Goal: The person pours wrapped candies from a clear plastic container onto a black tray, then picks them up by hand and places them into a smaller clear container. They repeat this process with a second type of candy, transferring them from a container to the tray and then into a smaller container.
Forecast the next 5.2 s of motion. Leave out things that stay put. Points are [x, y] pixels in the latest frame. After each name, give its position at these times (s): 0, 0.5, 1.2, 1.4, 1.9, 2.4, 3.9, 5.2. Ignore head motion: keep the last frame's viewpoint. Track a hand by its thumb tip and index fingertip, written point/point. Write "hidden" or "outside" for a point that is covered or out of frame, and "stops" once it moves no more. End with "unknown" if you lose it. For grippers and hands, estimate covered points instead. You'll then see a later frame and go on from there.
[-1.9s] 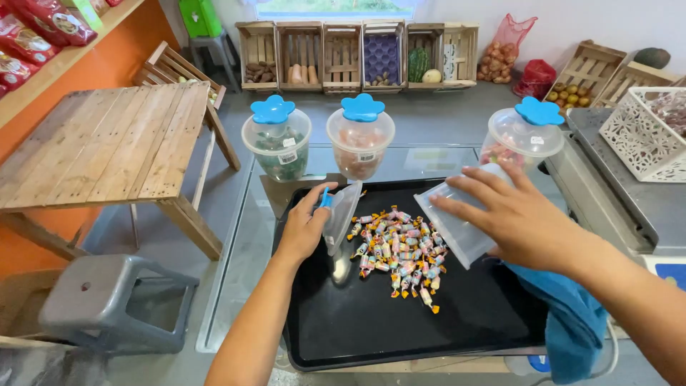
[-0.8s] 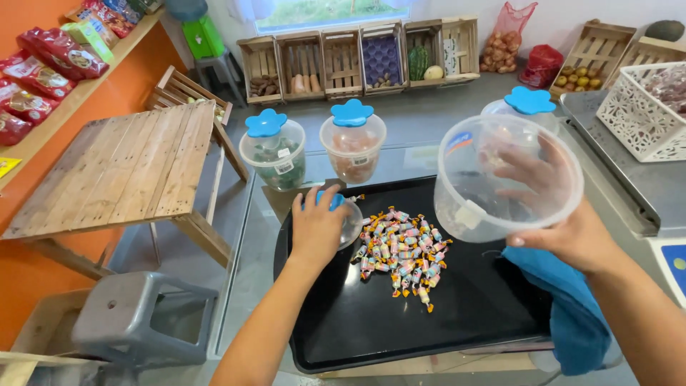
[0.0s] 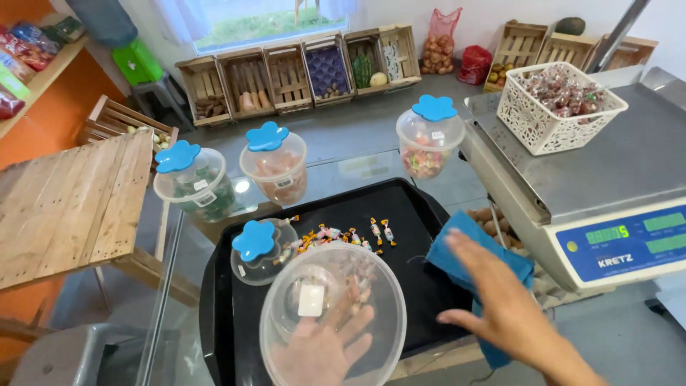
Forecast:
clear plastic container: [332, 313] [370, 310] outside outside outside outside outside [343, 315]
blue cleaning cloth: [482, 263] [537, 297] outside outside outside outside [485, 256] [496, 255]
left hand: [311, 320]/[326, 290] [325, 355]/[340, 286] outside outside outside outside outside/[209, 375] [287, 335]/[350, 287]
right hand: [441, 321]/[450, 243] [482, 285]/[531, 254] unknown

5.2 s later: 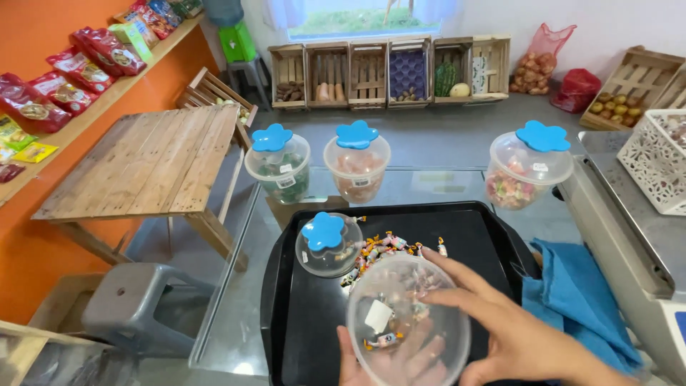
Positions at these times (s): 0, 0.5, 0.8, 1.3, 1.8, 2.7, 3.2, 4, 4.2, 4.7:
clear plastic container: [407, 322] [519, 281] [494, 265] [493, 263] [497, 267] stops
left hand: [344, 324]/[412, 295] [432, 267]/[430, 245] [442, 246]/[435, 240] [459, 237]/[473, 221] [418, 263]/[427, 262] [482, 249]/[495, 236] [406, 223]/[418, 221] [428, 308]/[437, 273] [418, 286]/[437, 279] [433, 250]/[441, 248]
right hand: [465, 380]/[429, 298] [512, 332]/[569, 264] [490, 315]/[551, 252] [482, 314]/[548, 246] [487, 317]/[550, 247] stops

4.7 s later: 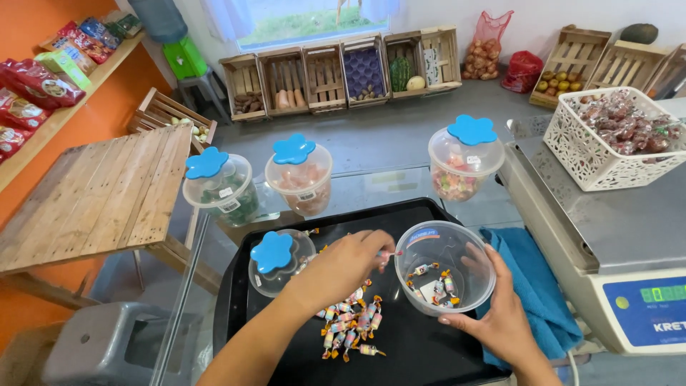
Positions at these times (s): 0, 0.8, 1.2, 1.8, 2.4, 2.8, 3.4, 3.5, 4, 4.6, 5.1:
left hand: [380, 260]/[388, 257] [430, 262]/[451, 249] [438, 267]/[452, 255] [371, 230]/[380, 217] [349, 265]/[363, 265] [366, 248]/[374, 248] [425, 259]/[436, 266] [427, 260]/[444, 262] [420, 237]/[443, 225] [357, 278]/[367, 267] [356, 251]/[368, 256]

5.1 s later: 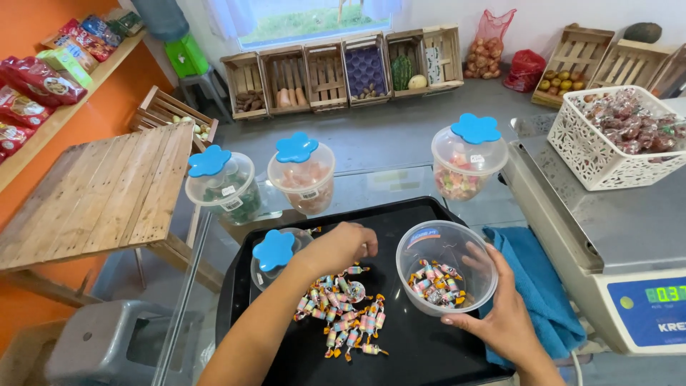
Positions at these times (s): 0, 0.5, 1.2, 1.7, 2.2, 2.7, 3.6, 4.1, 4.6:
left hand: [359, 250]/[371, 255] [442, 247]/[453, 247] [375, 254]/[375, 238] [364, 288]/[378, 284] [364, 260]/[376, 259] [431, 254]/[449, 229] [350, 282]/[357, 287] [430, 257]/[427, 249] [433, 257]/[445, 236]

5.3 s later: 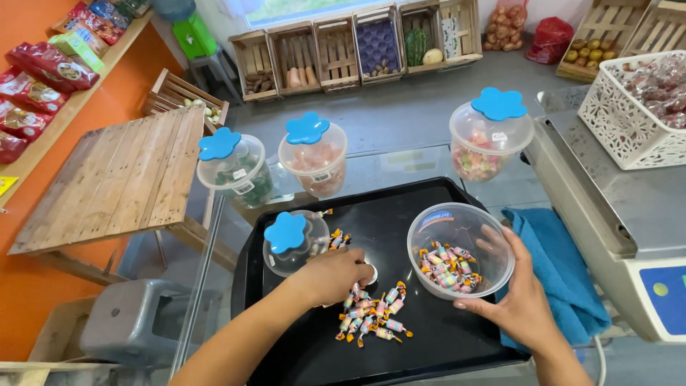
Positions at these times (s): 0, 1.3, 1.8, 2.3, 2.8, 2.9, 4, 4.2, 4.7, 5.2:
left hand: [340, 283]/[360, 285] [435, 246]/[469, 231] [381, 281]/[380, 265] [349, 291]/[365, 285] [439, 257]/[439, 249] [458, 254]/[451, 246] [421, 246]/[432, 235] [389, 328]/[399, 297] [380, 318]/[408, 301] [384, 278]/[393, 272]

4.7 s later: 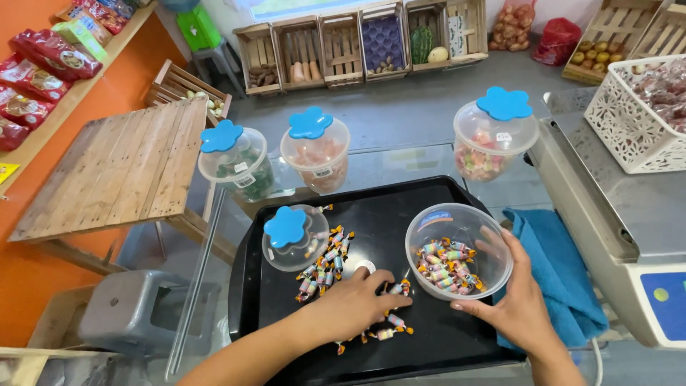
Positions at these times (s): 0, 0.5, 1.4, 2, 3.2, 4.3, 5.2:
left hand: [378, 314]/[406, 299] [383, 275]/[392, 269] [461, 262]/[472, 225] [471, 239]/[481, 223] [414, 247]/[424, 218] [362, 290]/[364, 281] [393, 284]/[386, 273]

